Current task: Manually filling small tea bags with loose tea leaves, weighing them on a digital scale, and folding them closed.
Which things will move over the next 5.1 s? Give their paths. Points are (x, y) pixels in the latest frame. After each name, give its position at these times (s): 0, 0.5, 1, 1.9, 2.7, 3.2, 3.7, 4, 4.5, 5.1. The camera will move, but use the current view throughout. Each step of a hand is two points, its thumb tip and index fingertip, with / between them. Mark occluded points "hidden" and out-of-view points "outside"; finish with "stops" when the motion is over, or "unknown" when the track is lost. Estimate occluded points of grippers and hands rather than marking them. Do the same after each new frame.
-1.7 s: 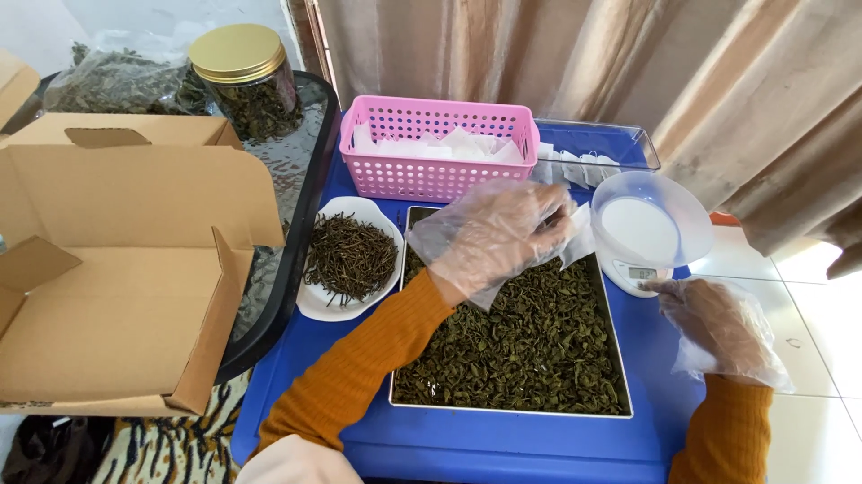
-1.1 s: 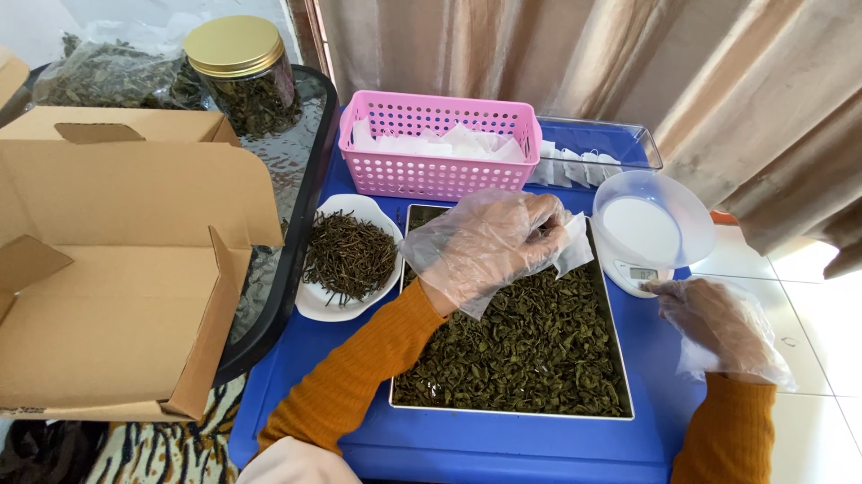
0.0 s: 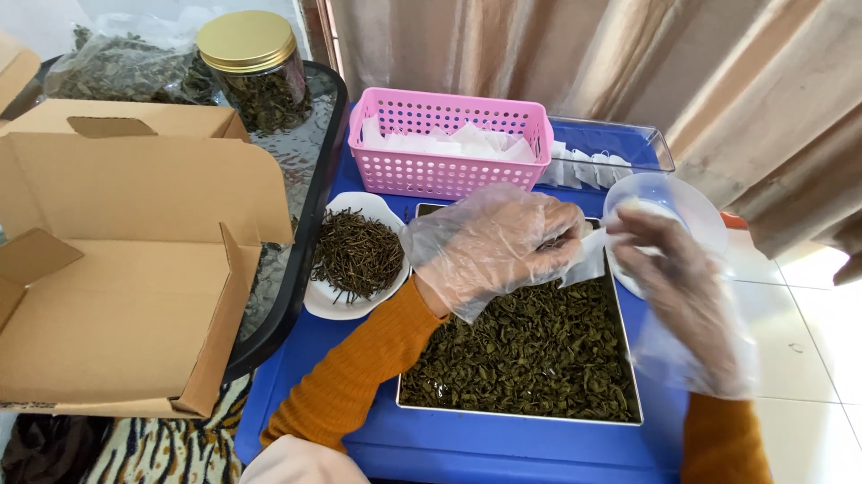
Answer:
filled white tea bag: (585, 258) (543, 273) (665, 203) (660, 232) (660, 232) (660, 232) (660, 232) (652, 239) (665, 219) (550, 184)
left hand: (578, 242)/(561, 250) (547, 245)/(538, 249) (552, 212)/(561, 191) (551, 215)/(558, 190) (553, 209)/(550, 212) (545, 222)/(539, 219) (516, 250)/(523, 200) (529, 242)/(538, 192) (543, 238)/(550, 191) (509, 167)/(548, 174)
right hand: (616, 252)/(616, 214) (560, 241)/(564, 230) (703, 174)/(693, 170) (558, 242)/(548, 229) (519, 290)/(496, 263) (526, 279)/(507, 253) (670, 184)/(694, 214) (631, 225)/(665, 212) (663, 203)/(674, 234) (558, 190)/(566, 187)

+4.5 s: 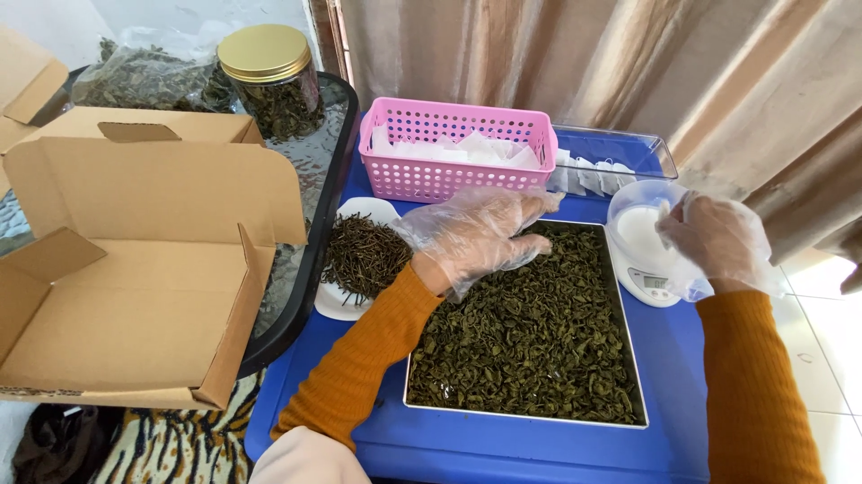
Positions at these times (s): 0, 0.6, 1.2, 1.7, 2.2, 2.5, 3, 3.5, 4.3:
filled white tea bag: (667, 223) (555, 187) (560, 186) (604, 147) (577, 170) stops
left hand: (548, 242)/(555, 197) (516, 173)/(553, 180) (529, 182)/(555, 160) (540, 195)/(547, 172) (534, 189)/(538, 166) (514, 182)/(521, 158) (533, 278)/(535, 224) (524, 278)/(502, 255) (529, 278)/(510, 256)
right hand: (666, 209)/(677, 240) (563, 195)/(570, 192) (590, 178)/(592, 181) (631, 122)/(619, 127) (591, 153)/(582, 157) (599, 139)/(592, 133) (482, 151)/(470, 149) (429, 167)/(427, 160) (460, 155)/(468, 148)

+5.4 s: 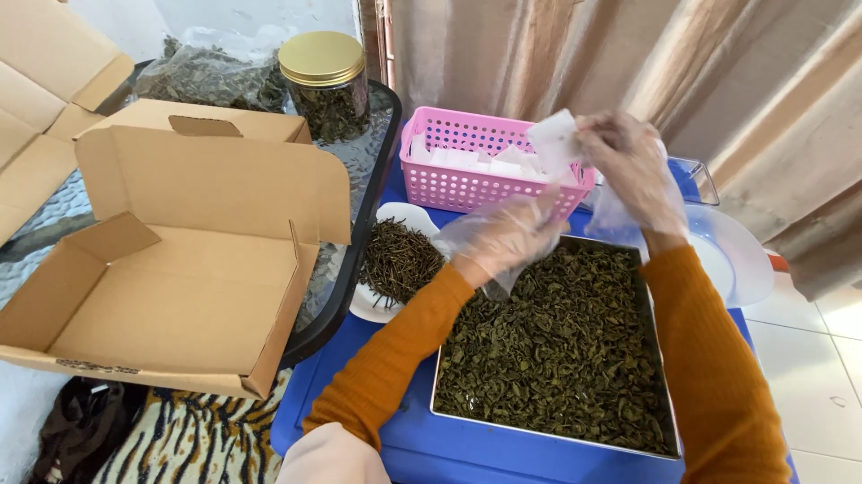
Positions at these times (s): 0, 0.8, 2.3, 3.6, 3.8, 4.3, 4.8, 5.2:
flat white tea bag: (555, 144) (571, 257) (570, 300) (571, 286) (568, 284) (569, 279) (574, 276) (585, 275)
left hand: (577, 237)/(560, 193) (557, 259)/(567, 241) (558, 283)/(556, 283) (563, 278)/(550, 276) (557, 284)/(548, 277) (566, 269)/(565, 266) (574, 272)/(573, 262) (586, 282)/(584, 265)
right hand: (571, 142)/(570, 127) (593, 257)/(595, 237) (570, 289)/(568, 275) (577, 287)/(577, 274) (570, 286)/(578, 275) (579, 283)/(578, 275) (579, 288)/(577, 281) (581, 294)/(578, 273)

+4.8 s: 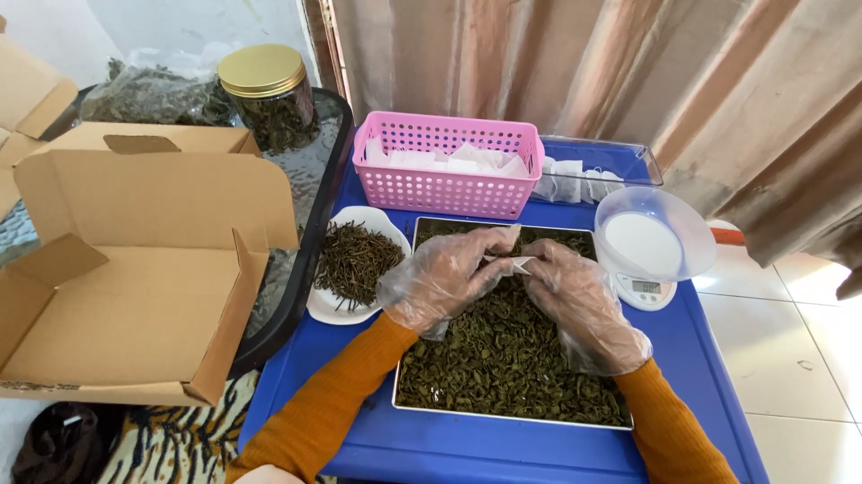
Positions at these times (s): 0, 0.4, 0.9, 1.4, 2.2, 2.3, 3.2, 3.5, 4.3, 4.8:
flat white tea bag: (516, 265) (525, 262) (526, 262) (500, 247) (505, 255) (506, 257) (502, 267) (504, 266) (497, 272) (491, 261)
left hand: (511, 260)/(511, 251) (518, 268)/(516, 252) (520, 261)/(534, 253) (482, 239)/(490, 231) (489, 248)/(493, 240) (491, 250)/(495, 245) (479, 254)/(482, 253) (482, 261)/(493, 254) (482, 260)/(487, 260) (476, 245)/(479, 240)
right hand: (525, 276)/(523, 269) (529, 282)/(525, 262) (529, 272)/(534, 248) (512, 287)/(509, 270) (499, 301)/(500, 297) (505, 296)/(506, 294) (471, 249)/(466, 234) (512, 263)/(510, 242) (518, 278)/(505, 248) (495, 348)/(496, 314)

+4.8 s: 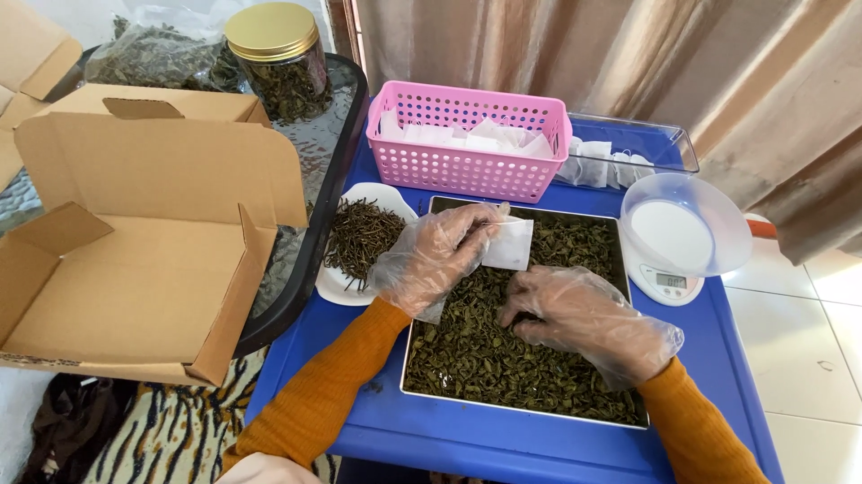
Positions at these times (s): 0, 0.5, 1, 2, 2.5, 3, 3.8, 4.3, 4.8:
flat white tea bag: (508, 243) (507, 244) (515, 275) (516, 258) (502, 242) (503, 244) (502, 251) (501, 255) (514, 266)
left hand: (492, 225)/(496, 220) (492, 229)/(497, 226) (488, 264)/(506, 225) (485, 252)/(500, 240) (488, 231)/(497, 223) (497, 224)/(498, 217) (485, 265)/(497, 242) (493, 243)/(501, 233) (508, 256)/(524, 243)
right hand: (506, 334)/(508, 298) (529, 281)/(522, 280) (510, 258)/(461, 222) (521, 260)/(517, 236) (532, 249)/(528, 228) (514, 277)/(522, 269) (429, 230)/(423, 217) (506, 219)/(494, 203) (523, 268)/(524, 257)

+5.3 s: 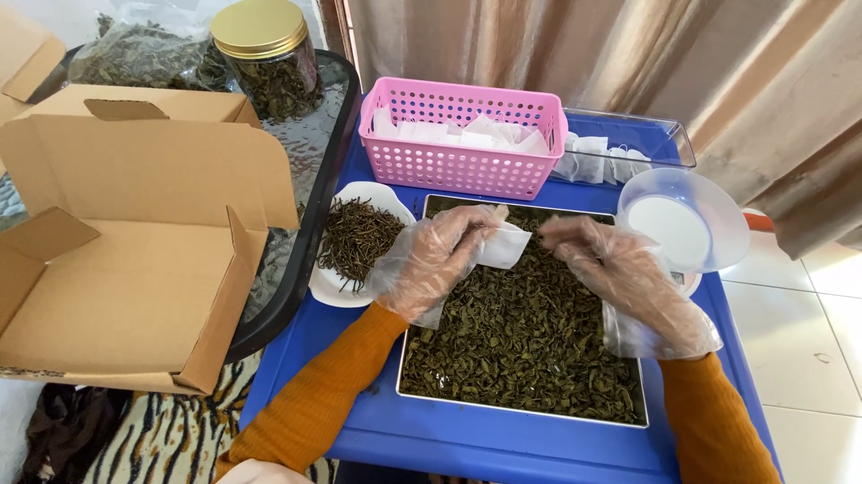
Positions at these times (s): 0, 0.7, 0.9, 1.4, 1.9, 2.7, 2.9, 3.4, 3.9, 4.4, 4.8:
flat white tea bag: (504, 246) (509, 257) (511, 261) (511, 267) (513, 265) (510, 267) (511, 265) (518, 265) stops
left hand: (488, 232)/(495, 222) (493, 248)/(504, 240) (504, 250)/(513, 243) (506, 257)/(508, 242) (507, 261)/(508, 243) (506, 258)/(509, 242) (509, 254)/(510, 242) (509, 257)/(514, 245) (508, 257)/(520, 241) (489, 262)/(513, 237) (486, 249)/(511, 229)
right hand: (556, 251)/(541, 235) (542, 256)/(540, 245) (553, 243)/(546, 233) (526, 254)/(525, 241) (529, 251)/(526, 226) (514, 267)/(507, 237) (509, 258)/(509, 229) (517, 253)/(525, 232) (530, 264)/(527, 243) (530, 264)/(523, 248) (525, 270)/(526, 249)

